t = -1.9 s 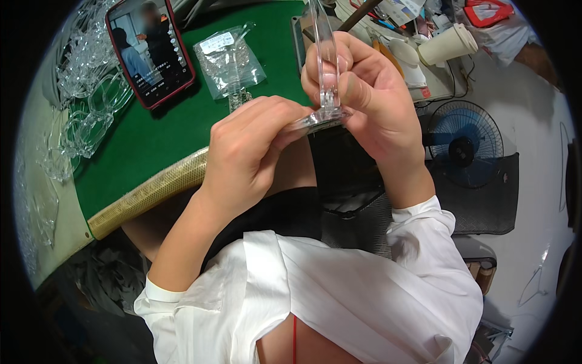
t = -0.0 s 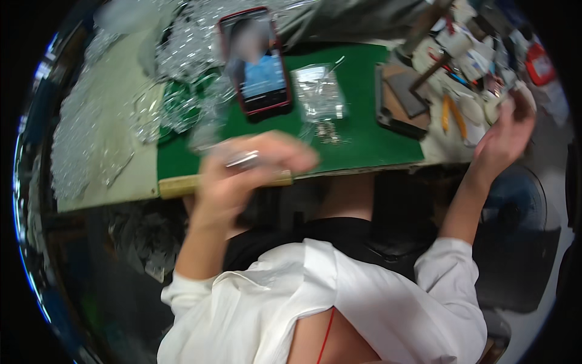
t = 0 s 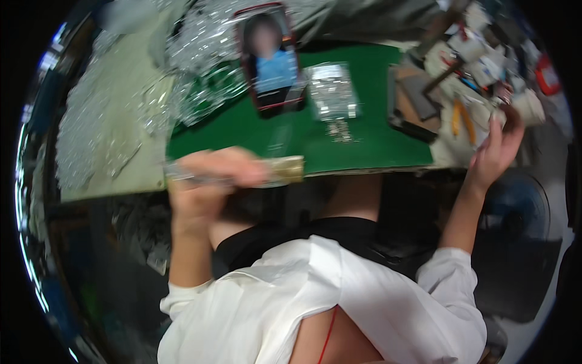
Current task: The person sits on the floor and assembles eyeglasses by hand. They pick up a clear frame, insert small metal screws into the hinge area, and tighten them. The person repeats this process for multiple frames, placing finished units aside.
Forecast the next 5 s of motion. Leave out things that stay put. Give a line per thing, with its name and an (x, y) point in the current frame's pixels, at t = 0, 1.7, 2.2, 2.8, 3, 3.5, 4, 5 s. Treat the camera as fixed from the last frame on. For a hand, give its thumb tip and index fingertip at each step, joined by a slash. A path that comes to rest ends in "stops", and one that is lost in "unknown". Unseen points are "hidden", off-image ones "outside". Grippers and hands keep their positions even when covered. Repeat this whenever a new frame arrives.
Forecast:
clear plastic eyeglasses: hidden (74, 152) (183, 185) (282, 193) (298, 179) (298, 164) (293, 169) (337, 151)
left hand: (223, 187)/(238, 183) (54, 131)/(68, 120) (163, 215)/(166, 185) (276, 215)/(293, 193) (286, 208)/(312, 192) (290, 187)/(309, 162) (288, 173)/(286, 117) (319, 167)/(336, 150)
right hand: (496, 115)/(509, 103) (383, 133)/(383, 114) (385, 142)/(369, 126) (373, 140)/(375, 135) (365, 135)/(374, 134) (381, 137)/(379, 134) (372, 142)/(373, 137) (378, 138)/(382, 135)

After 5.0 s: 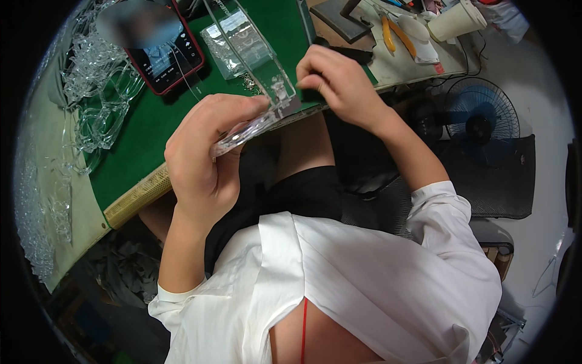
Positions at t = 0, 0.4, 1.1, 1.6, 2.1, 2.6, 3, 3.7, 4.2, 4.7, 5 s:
clear plastic eyeglasses: (256, 107) (261, 109) (252, 112) (312, 132) (313, 133) (313, 132) (312, 130) (307, 120) (310, 111) (307, 110) (311, 115)
small metal screw: hidden hidden hidden (340, 114) (339, 120) (340, 113) (339, 105) (338, 107) (337, 98) (336, 90) hidden
left hand: (243, 136)/(253, 106) (244, 120)/(253, 103) (240, 137)/(249, 111) (280, 147)/(299, 127) (289, 145)/(299, 129) (293, 147)/(305, 134) (298, 147)/(305, 134) (294, 141)/(301, 126) (291, 135)/(303, 123) (289, 127)/(300, 117) (290, 125)/(301, 118)
right hand: (304, 80)/(308, 76) (296, 87)/(303, 83) (302, 79)/(306, 77) (328, 116)/(339, 86) (332, 129)/(339, 92) (333, 122)/(339, 89) (334, 119)/(345, 85) (334, 117)/(344, 83) (326, 97)/(331, 70) (335, 95)/(351, 68) (340, 100)/(356, 60)

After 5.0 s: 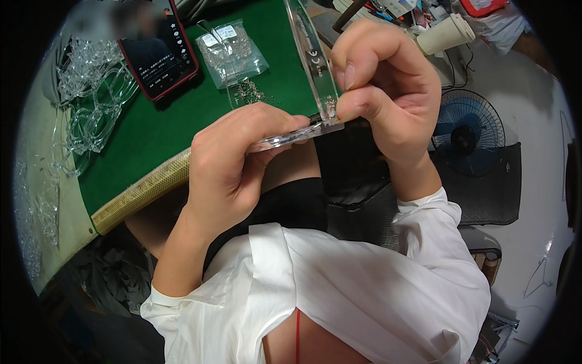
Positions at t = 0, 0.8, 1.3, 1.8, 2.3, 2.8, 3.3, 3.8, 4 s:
clear plastic eyeglasses: (305, 126) outside outside (322, 1) (95, 246) (91, 231) (111, 196) (262, 109) (253, 98)
left hand: (282, 136)/(294, 128) (385, 8)/(384, 5) (378, 1)/outside (338, 9)/outside (40, 239)/(42, 195) (105, 250)/(100, 200) (147, 189)/(140, 153) (240, 122)/(256, 98) (241, 122)/(247, 101)
right hand: (334, 112)/(351, 74) (445, 34)/(438, 34) unknown

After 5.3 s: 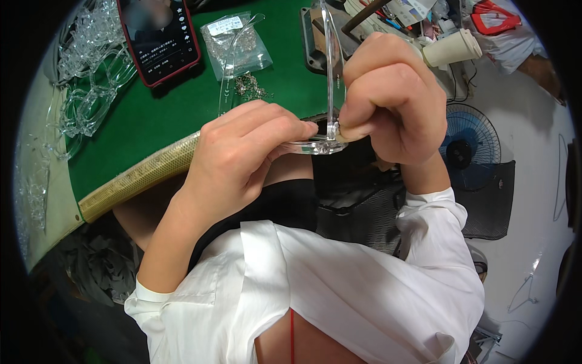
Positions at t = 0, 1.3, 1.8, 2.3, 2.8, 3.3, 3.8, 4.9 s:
clear plastic eyeglasses: (311, 138) (308, 134) (308, 133) (312, 129) (312, 131) (308, 130) (309, 131) (209, 84)
small metal screw: (337, 126) (328, 116) (327, 116) (336, 113) (337, 113) (337, 111) (336, 110) hidden
left hand: (292, 147)/(306, 130) (282, 145)/(303, 127) (288, 145)/(303, 127) (285, 141)/(307, 124) (285, 140)/(308, 123) (279, 134)/(298, 116) (278, 139)/(302, 121) (203, 117)/(228, 84)
right hand: (329, 124)/(344, 101) (318, 120)/(336, 90) (326, 123)/(337, 86) (326, 110)/(343, 85) (331, 136)/(341, 85) (326, 122)/(341, 87) (328, 114)/(345, 86) (272, 98)/(276, 91)

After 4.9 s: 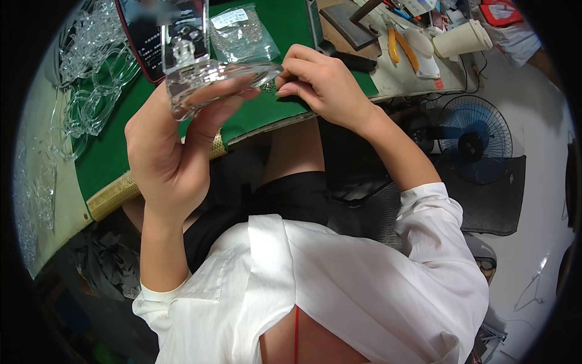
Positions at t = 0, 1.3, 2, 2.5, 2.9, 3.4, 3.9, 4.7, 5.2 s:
clear plastic eyeglasses: (214, 77) (324, 101) outside outside outside outside (60, 260) hidden hidden
clear plastic eyeglasses: hidden hidden hidden hidden hidden hidden (70, 128) (77, 119) hidden
left hand: (209, 112)/(232, 77) (288, 117)/(309, 96) (364, 16)/(353, 13) (397, 0)/outside outside/(380, 2) outside (53, 275)/(59, 266) (80, 100)/(75, 99) unknown
right hand: (280, 90)/(285, 83) (341, 79)/(343, 51) outside outside unknown

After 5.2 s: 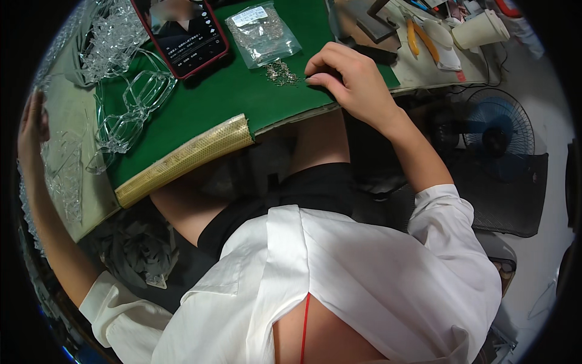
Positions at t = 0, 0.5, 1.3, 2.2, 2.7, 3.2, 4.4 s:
clear plastic eyeglasses: (41, 114) (58, 116) (132, 131) (331, 99) (338, 100) (336, 102) (346, 59)
right hand: (313, 76)/(314, 69) (312, 69)/(313, 63) (308, 79)/(310, 68) (373, 79)/(380, 61) (368, 79)/(377, 58) (367, 73)/(375, 61) (407, 83)/(402, 19)

